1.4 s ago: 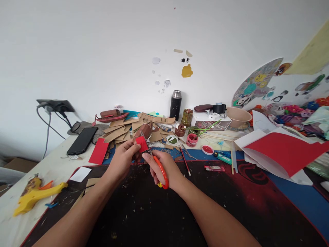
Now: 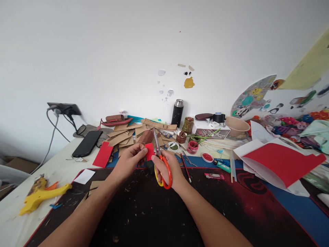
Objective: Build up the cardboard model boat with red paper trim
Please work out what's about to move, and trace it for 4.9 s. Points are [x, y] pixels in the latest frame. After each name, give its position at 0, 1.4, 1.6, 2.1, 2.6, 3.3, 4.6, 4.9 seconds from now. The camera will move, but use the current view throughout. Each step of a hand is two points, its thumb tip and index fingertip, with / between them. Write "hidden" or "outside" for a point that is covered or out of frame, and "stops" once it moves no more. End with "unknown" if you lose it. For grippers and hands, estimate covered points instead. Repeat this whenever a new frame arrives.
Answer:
scissors with red and yellow handles: [160, 159] [157, 161] [155, 160] [153, 167] stops
small red paper strip: [149, 151] [140, 142] [137, 141] [134, 139] [140, 142] stops
left hand: [151, 148]/[144, 156] [140, 140]/[134, 151] [137, 138]/[131, 149] [134, 137]/[129, 146] [141, 140]/[135, 151] stops
right hand: [147, 155]/[156, 160] [151, 152]/[147, 162] [153, 154]/[144, 163] [143, 160]/[146, 169] [139, 165]/[145, 171] stops

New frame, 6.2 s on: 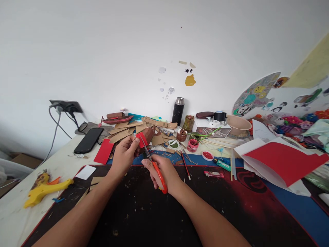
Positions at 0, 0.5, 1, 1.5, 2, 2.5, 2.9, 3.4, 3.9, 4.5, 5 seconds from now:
scissors with red and yellow handles: [153, 164] [152, 164] [151, 164] [153, 164] [152, 164] [152, 165] [154, 164] [156, 163] [157, 163] [157, 162] [163, 159]
small red paper strip: [140, 140] [140, 139] [139, 139] [140, 140] [141, 140] [140, 141] [145, 144] [148, 146] [148, 147] [147, 146] [137, 138]
left hand: [142, 138]/[136, 146] [142, 138]/[136, 146] [141, 138]/[135, 146] [143, 139]/[136, 146] [142, 138]/[136, 147] [142, 138]/[136, 147] [148, 143]/[140, 150] [150, 144]/[143, 152] [151, 144]/[143, 152] [150, 144]/[143, 151] [140, 136]/[134, 144]
right hand: [138, 161]/[148, 170] [137, 163]/[143, 167] [136, 166]/[142, 167] [139, 160]/[148, 170] [138, 161]/[146, 171] [136, 167]/[142, 167] [140, 159]/[143, 166] [143, 155]/[146, 167] [142, 155]/[148, 167] [143, 155]/[151, 166] [153, 151]/[159, 162]

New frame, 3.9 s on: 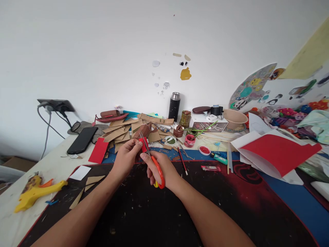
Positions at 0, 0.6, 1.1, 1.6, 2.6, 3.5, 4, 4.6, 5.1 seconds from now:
scissors with red and yellow handles: [153, 160] [152, 159] [158, 156] [167, 171] [173, 186] stops
small red paper strip: [143, 144] [142, 143] [131, 136] [129, 137] [141, 148] [145, 145] [150, 145] [141, 170] [141, 170]
brown cardboard model boat: [144, 130] [144, 130] [144, 130] [144, 130] [144, 130] [144, 130] [144, 130] [142, 133] [137, 129]
left hand: [146, 141]/[139, 149] [145, 141]/[139, 149] [134, 134]/[129, 142] [132, 134]/[127, 141] [145, 145]/[140, 150] [147, 141]/[142, 148] [149, 141]/[145, 148] [144, 140]/[137, 130] [137, 136]/[132, 127]
right hand: [137, 153]/[144, 165] [138, 153]/[147, 164] [149, 149]/[156, 159] [159, 170]/[169, 171] [148, 158]/[151, 160] [144, 150]/[147, 153] [149, 147]/[151, 150] [144, 165]/[146, 167] [153, 159]/[153, 153]

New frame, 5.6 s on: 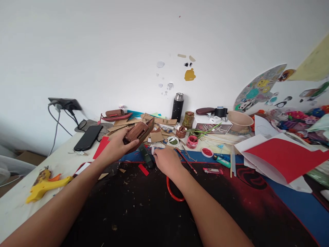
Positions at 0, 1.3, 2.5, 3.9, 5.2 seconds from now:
small red paper strip: [153, 151] [138, 182] stops
brown cardboard model boat: [138, 132] [128, 147] [118, 150] stops
yellow hot glue gun: [45, 186] [45, 186] [47, 175] [130, 144] [152, 146]
left hand: [139, 139]/[135, 129] [121, 155]/[119, 136] [40, 183]/[48, 181] [125, 168]/[139, 162] [147, 172]/[159, 167]
right hand: [156, 155]/[156, 156] [145, 164]/[145, 169] [143, 161]/[143, 167] [141, 152]/[135, 150] [153, 141]/[146, 148]

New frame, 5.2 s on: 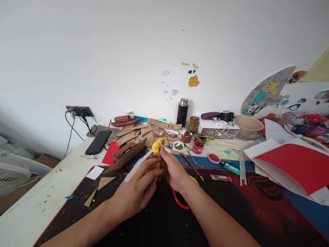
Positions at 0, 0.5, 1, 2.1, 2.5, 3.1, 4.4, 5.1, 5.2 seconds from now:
brown cardboard model boat: [125, 154] [125, 154] [125, 154] [129, 149] [138, 135] [142, 140] [145, 141] stops
left hand: [153, 177]/[164, 172] [158, 167]/[158, 168] [155, 161]/[150, 166] [130, 156]/[123, 149] [141, 140]/[135, 138] [143, 149]/[137, 138] [145, 152]/[139, 138] stops
right hand: [158, 145]/[152, 153] [156, 147]/[147, 153] [147, 156]/[147, 155] [150, 152]/[147, 159] [145, 160]/[143, 161] [153, 151]/[152, 159] [150, 153]/[154, 168] [150, 153]/[155, 171] [150, 153]/[156, 171]

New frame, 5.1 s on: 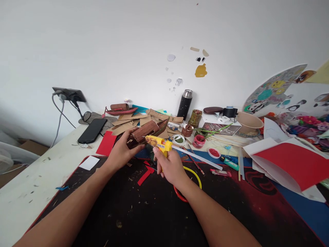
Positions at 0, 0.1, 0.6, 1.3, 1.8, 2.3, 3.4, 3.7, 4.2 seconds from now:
yellow hot glue gun: [162, 145] [162, 146] [162, 145] [162, 144] [164, 143] [165, 143] [167, 141] stops
right hand: [152, 145]/[156, 164] [152, 145]/[157, 164] [152, 146]/[157, 164] [153, 145]/[157, 162] [154, 144]/[159, 163] [155, 143]/[159, 161] [158, 140]/[161, 159] stops

